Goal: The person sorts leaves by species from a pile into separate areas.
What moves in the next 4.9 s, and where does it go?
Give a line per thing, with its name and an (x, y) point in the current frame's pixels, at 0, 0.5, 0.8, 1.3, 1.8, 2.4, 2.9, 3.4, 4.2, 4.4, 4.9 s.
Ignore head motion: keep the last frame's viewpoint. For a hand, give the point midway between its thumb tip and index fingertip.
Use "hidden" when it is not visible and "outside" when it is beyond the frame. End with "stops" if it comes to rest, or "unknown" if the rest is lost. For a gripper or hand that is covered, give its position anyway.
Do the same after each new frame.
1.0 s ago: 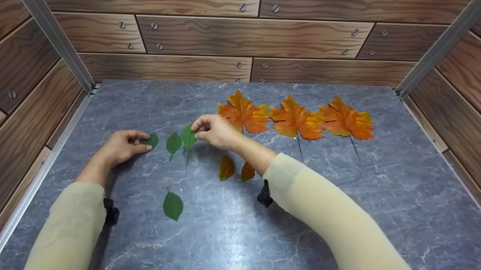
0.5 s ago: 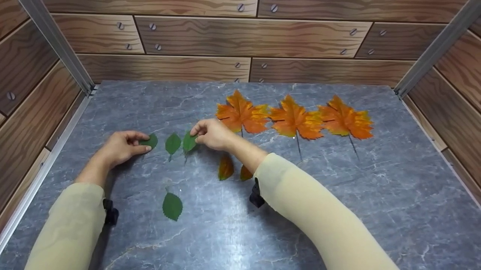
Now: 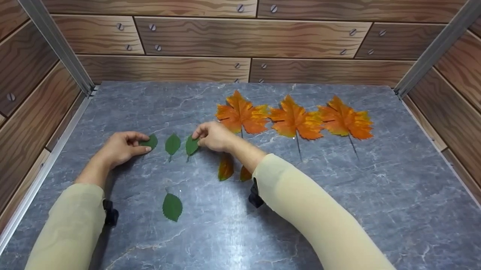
right hand: (206, 145) (206, 148) (204, 147) (204, 141) (181, 167) (174, 200) (177, 206) (182, 211) (186, 207) (186, 208) (187, 201)

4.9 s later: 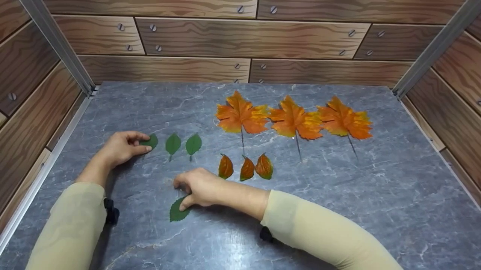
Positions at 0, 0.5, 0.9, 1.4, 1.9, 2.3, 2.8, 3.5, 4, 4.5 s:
broad green leaf: (179, 209) (181, 206) (183, 206) (189, 203) (193, 177) (206, 141) (212, 131) (211, 143) stops
right hand: (187, 200) (195, 204) (199, 206) (198, 200) (202, 181) (215, 149) (220, 134) (220, 145) (223, 148) (223, 150)

